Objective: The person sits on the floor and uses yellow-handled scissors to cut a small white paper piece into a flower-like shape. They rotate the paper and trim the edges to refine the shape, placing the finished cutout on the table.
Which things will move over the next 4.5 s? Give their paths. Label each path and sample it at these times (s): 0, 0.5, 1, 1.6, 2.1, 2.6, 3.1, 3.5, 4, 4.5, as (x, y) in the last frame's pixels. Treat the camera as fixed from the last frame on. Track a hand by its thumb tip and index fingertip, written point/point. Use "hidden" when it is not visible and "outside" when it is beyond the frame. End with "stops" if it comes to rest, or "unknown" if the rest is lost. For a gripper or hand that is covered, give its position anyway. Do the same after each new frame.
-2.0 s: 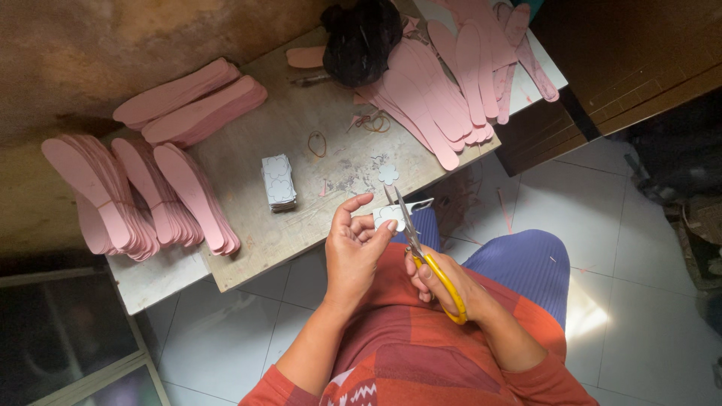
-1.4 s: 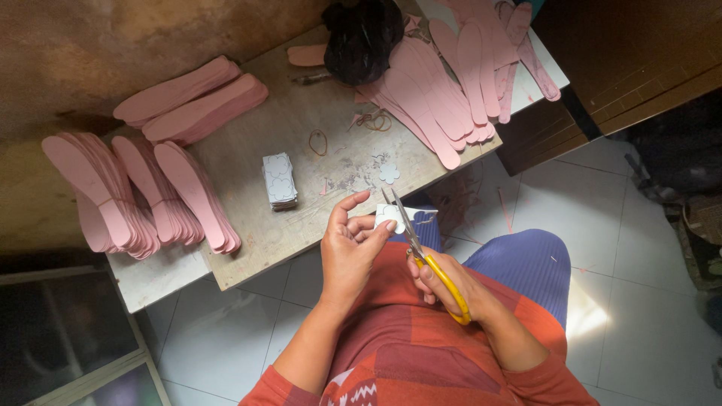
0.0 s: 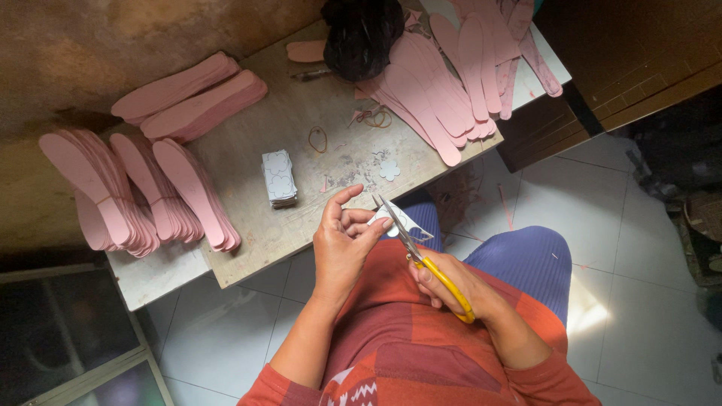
small white paper piece: (393, 220) (407, 224) (412, 225) (410, 226) (415, 230) (409, 231) (406, 231) (404, 231) (399, 230) (394, 224)
left hand: (385, 223)/(361, 188) (409, 230)/(406, 221) (409, 230)/(408, 234) (407, 224)/(405, 222) (413, 232)/(415, 226) (406, 230)/(405, 220) (404, 230)/(402, 217) (404, 230)/(402, 218) (397, 225)/(398, 212) (402, 223)/(390, 199)
right hand: (418, 266)/(423, 279) (432, 258)/(411, 267) (432, 260)/(415, 267) (432, 262)/(419, 269) (435, 267)/(408, 233) (435, 266)/(417, 267) (433, 266)/(412, 262) (430, 262)/(413, 267) (427, 261)/(419, 272) (424, 260)/(415, 271)

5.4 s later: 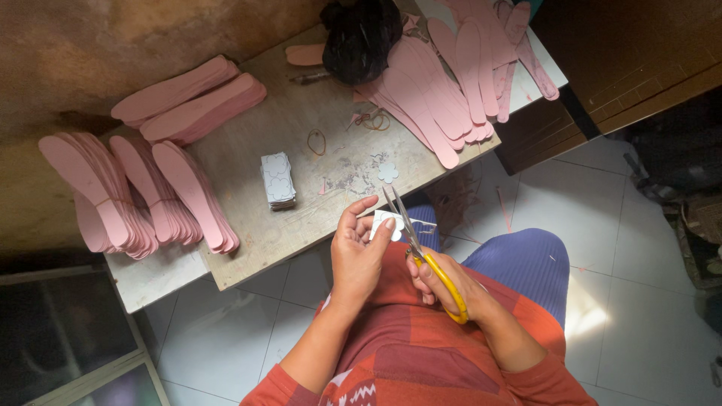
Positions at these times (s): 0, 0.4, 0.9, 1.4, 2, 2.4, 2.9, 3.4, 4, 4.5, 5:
left hand: (391, 223)/(375, 197) (403, 230)/(383, 200) (395, 228)/(374, 196) (399, 227)/(379, 197) (391, 224)/(369, 193) (391, 223)/(367, 191) (394, 227)/(372, 193) (386, 224)/(357, 189) (387, 226)/(360, 189) (383, 222)/(354, 185) (392, 227)/(376, 197)

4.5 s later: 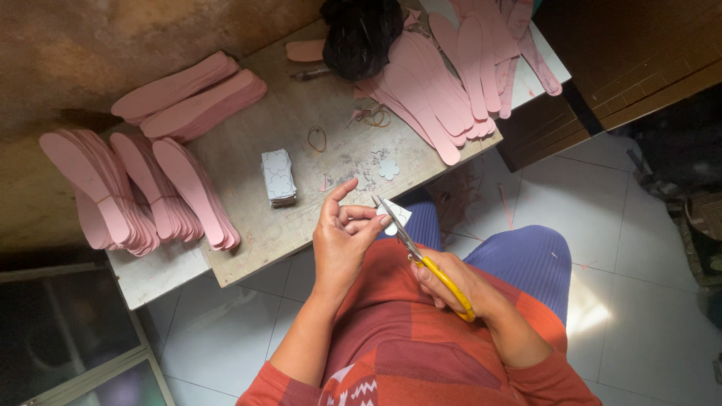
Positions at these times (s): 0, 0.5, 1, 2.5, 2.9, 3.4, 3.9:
small white paper piece: (394, 218) (398, 218) (408, 223) (416, 233) (412, 231) stops
left hand: (383, 219)/(355, 182) (393, 223)/(376, 194) (405, 225)/(406, 223) (413, 233)/(408, 231) (408, 231)/(409, 224) (401, 227)/(402, 218) (410, 231)/(409, 223)
right hand: (415, 266)/(422, 278) (424, 265)/(415, 274) (436, 260)/(418, 270) (433, 269)/(409, 240) (434, 268)/(413, 261) (433, 265)/(422, 271) (434, 268)/(413, 259)

